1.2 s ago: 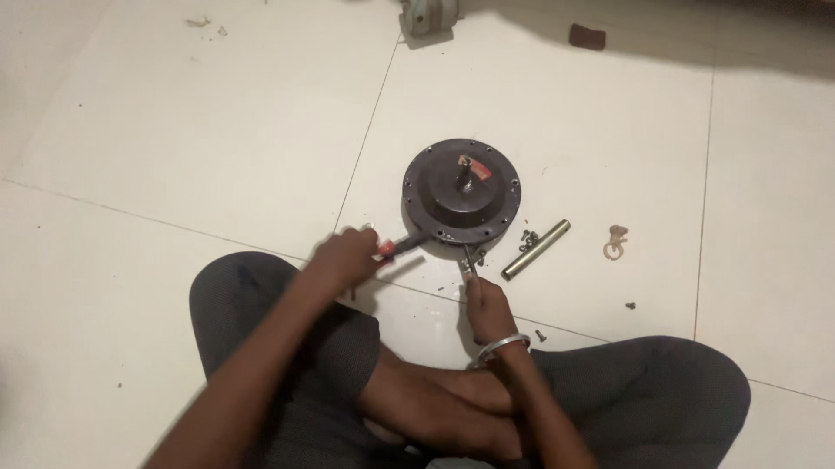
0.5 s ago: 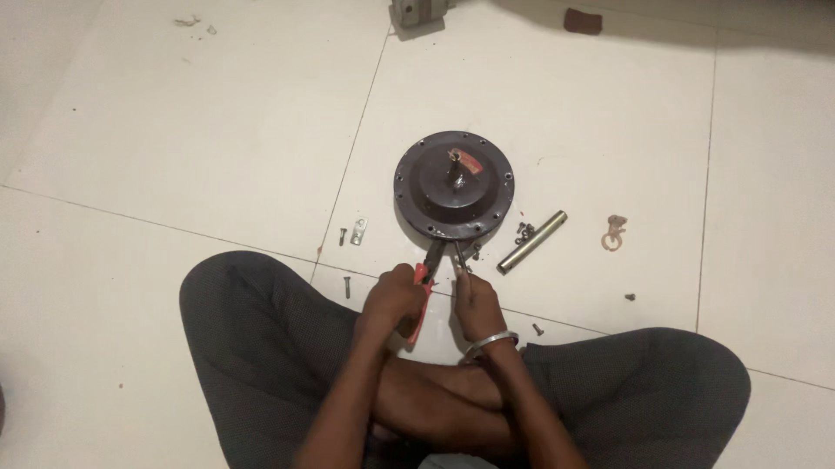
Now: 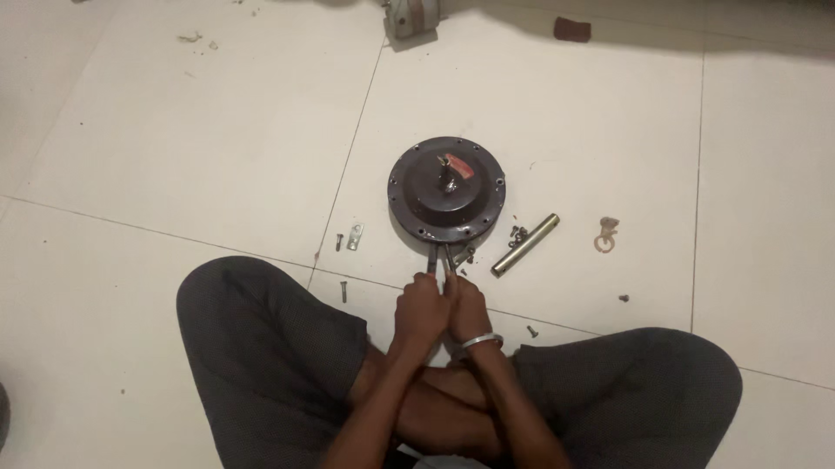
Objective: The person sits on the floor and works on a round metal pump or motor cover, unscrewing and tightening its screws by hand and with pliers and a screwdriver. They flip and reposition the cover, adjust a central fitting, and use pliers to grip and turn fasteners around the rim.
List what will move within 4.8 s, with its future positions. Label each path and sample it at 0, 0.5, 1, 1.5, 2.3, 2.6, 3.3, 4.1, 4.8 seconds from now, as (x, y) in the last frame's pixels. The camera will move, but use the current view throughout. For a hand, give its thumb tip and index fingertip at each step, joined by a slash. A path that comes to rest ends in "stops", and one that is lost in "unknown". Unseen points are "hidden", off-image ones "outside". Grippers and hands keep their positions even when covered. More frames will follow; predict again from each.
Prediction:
round dark metal motor housing: (446, 190) (447, 189) (448, 189) (451, 198) (468, 191) (474, 190) (468, 188) (460, 188) (452, 189)
red-handled pliers: (429, 276) (429, 279) (430, 276) (434, 284) (400, 261) (398, 256) (411, 258) (414, 260) (389, 238)
metal screwdriver: (450, 270) (448, 267) (452, 263) (457, 273) (517, 257) (509, 280) (485, 273) (489, 260) (493, 269)
left hand: (453, 275)/(430, 286) (437, 285)/(436, 301) (442, 282)/(434, 301) (441, 297)/(436, 315) (402, 278)/(392, 289) (396, 277)/(384, 286) (408, 275)/(407, 284) (414, 267)/(405, 270) (392, 241)/(383, 243)
right hand: (450, 275)/(445, 292) (447, 269)/(442, 289) (450, 268)/(447, 291) (459, 280)/(451, 311) (522, 258)/(530, 274) (514, 279)/(513, 307) (483, 280)/(477, 298) (488, 260)/(480, 273) (499, 275)/(495, 282)

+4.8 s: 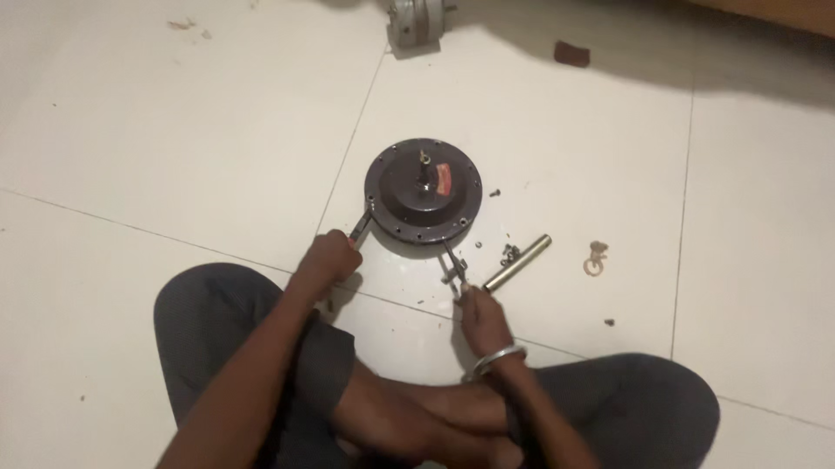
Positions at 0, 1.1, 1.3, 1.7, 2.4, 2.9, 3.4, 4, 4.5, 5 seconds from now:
red-handled pliers: (352, 240) (398, 276) (397, 272) (393, 267) (393, 264) (390, 270) (353, 250) (396, 270) (380, 256) (391, 260)
metal screwdriver: (462, 280) (444, 275) (441, 275) (427, 268) (432, 256) (453, 278) (432, 260) (439, 256) (427, 250) (420, 252)
left hand: (355, 243)/(345, 245) (398, 288)/(402, 299) (399, 277)/(401, 296) (401, 272)/(391, 274) (403, 277)/(397, 279) (396, 271)/(392, 276) (362, 252)/(357, 262) (399, 277)/(397, 283) (384, 260)/(385, 271) (397, 264)/(391, 272)
right hand: (467, 287)/(463, 295) (443, 282)/(442, 304) (440, 280)/(438, 300) (424, 273)/(423, 294) (433, 261)/(428, 276) (450, 281)/(447, 293) (431, 262)/(431, 279) (435, 255)/(435, 270) (423, 248)/(419, 266) (416, 247)/(412, 267)

